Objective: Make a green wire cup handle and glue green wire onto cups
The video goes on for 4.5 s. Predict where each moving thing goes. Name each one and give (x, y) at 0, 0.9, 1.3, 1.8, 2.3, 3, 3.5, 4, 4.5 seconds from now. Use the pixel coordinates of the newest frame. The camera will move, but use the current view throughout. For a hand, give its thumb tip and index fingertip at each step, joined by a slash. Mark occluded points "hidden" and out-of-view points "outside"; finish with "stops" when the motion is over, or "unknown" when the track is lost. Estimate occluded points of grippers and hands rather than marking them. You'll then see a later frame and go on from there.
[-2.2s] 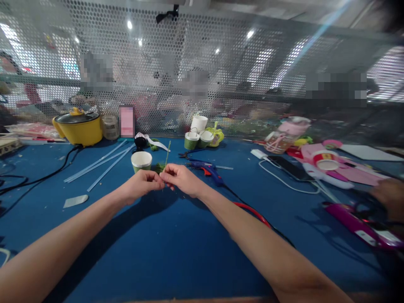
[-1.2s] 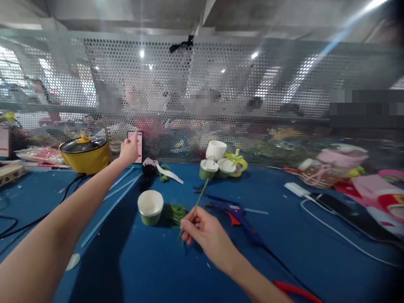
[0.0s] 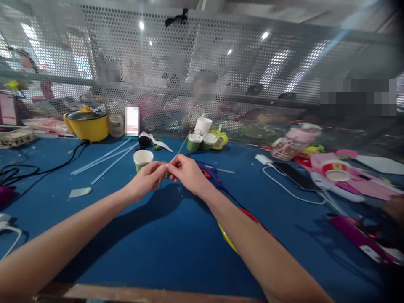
green wire stem: (175, 160) (175, 159) (174, 159) (171, 156) (171, 158) (166, 160) (171, 159) stops
left hand: (169, 165)/(170, 170) (164, 175)/(163, 181) (167, 177)/(161, 182) (167, 177)/(162, 181) (168, 180)/(164, 182) (168, 182)/(165, 184) stops
right hand: (165, 165)/(170, 168) (163, 170)/(167, 173) (161, 170)/(168, 173) (162, 169)/(169, 175) (159, 171)/(165, 175) (158, 173)/(166, 176) (159, 172)/(167, 177) (159, 173)/(165, 177) (158, 172)/(169, 177)

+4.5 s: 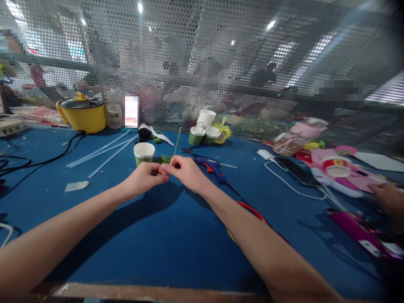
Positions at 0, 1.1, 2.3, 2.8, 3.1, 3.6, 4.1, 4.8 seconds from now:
green wire stem: (174, 152) (176, 154) (176, 153) (177, 154) (175, 152) (159, 145) (152, 147) (148, 153)
left hand: (171, 178)/(165, 181) (170, 181)/(170, 179) (166, 176)/(165, 179) (165, 177)/(161, 180) (169, 177)/(162, 180) (164, 160)/(158, 164) (164, 158)/(160, 163) (162, 160)/(154, 166)
right hand: (160, 166)/(172, 171) (162, 164)/(171, 170) (163, 164)/(168, 170) (161, 165)/(170, 171) (159, 166)/(171, 172) (157, 168)/(160, 171) (163, 161)/(165, 166) (160, 167)/(163, 171)

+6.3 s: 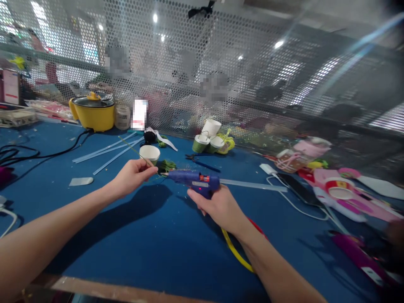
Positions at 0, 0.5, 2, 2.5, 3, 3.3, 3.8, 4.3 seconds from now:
green wire stem: (145, 160) (146, 161) (144, 158) (140, 155) (142, 156) (142, 155) stops
right hand: (189, 190)/(198, 203) (187, 190)/(192, 201) (187, 191)/(196, 204) (185, 194)/(197, 207) (186, 190)/(194, 201) (188, 190)/(190, 196) (188, 188)/(191, 193) (183, 186)/(187, 192)

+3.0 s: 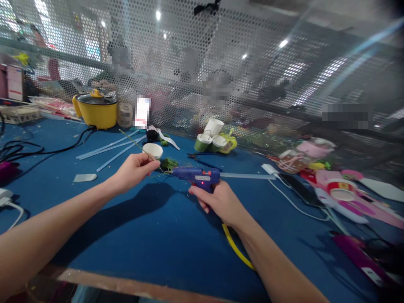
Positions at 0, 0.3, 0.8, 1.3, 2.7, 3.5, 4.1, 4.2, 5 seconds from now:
green wire stem: (146, 154) (146, 153) (146, 153) (144, 151) (170, 177) (178, 180) (192, 161) (194, 160) (199, 161)
blue hot glue gun: (201, 177) (204, 175) (202, 175) (196, 176) (220, 176) stops
left hand: (160, 163)/(154, 170) (160, 162)/(154, 169) (161, 163)/(154, 170) (161, 162)/(155, 169) (172, 204)/(161, 209) (169, 196)/(164, 201) (166, 177)/(160, 183) (168, 174)/(162, 179) (164, 169)/(161, 172)
right hand: (190, 188)/(197, 199) (191, 188)/(193, 194) (191, 186)/(195, 191) (187, 184)/(190, 190) (164, 182)/(166, 182) (169, 195)/(172, 194) (172, 171)/(176, 173) (174, 166)/(179, 168) (177, 166)/(181, 168)

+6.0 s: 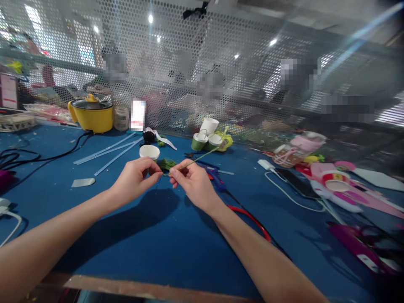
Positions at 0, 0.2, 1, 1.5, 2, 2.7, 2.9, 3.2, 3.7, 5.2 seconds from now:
right hand: (169, 168)/(175, 171) (172, 165)/(177, 169) (171, 167)/(177, 170) (174, 165)/(179, 168) (176, 163)/(180, 167) (170, 169)/(175, 172) (174, 166)/(178, 169) (176, 163)/(180, 167) (173, 166)/(178, 169) (176, 163)/(179, 168)

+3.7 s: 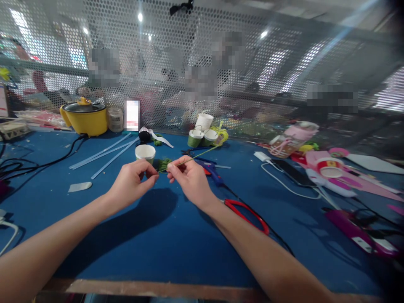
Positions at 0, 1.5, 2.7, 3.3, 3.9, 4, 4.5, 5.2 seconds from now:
green wire stem: (190, 160) (185, 161) (192, 176) (185, 160) (188, 172) (187, 178) (173, 202) (159, 196)
right hand: (168, 164)/(173, 167) (170, 161)/(174, 165) (169, 169)/(169, 172) (167, 167)/(174, 169) (166, 170)/(168, 176) (167, 171)/(168, 176) (164, 179)/(159, 181) (165, 174)/(162, 167)

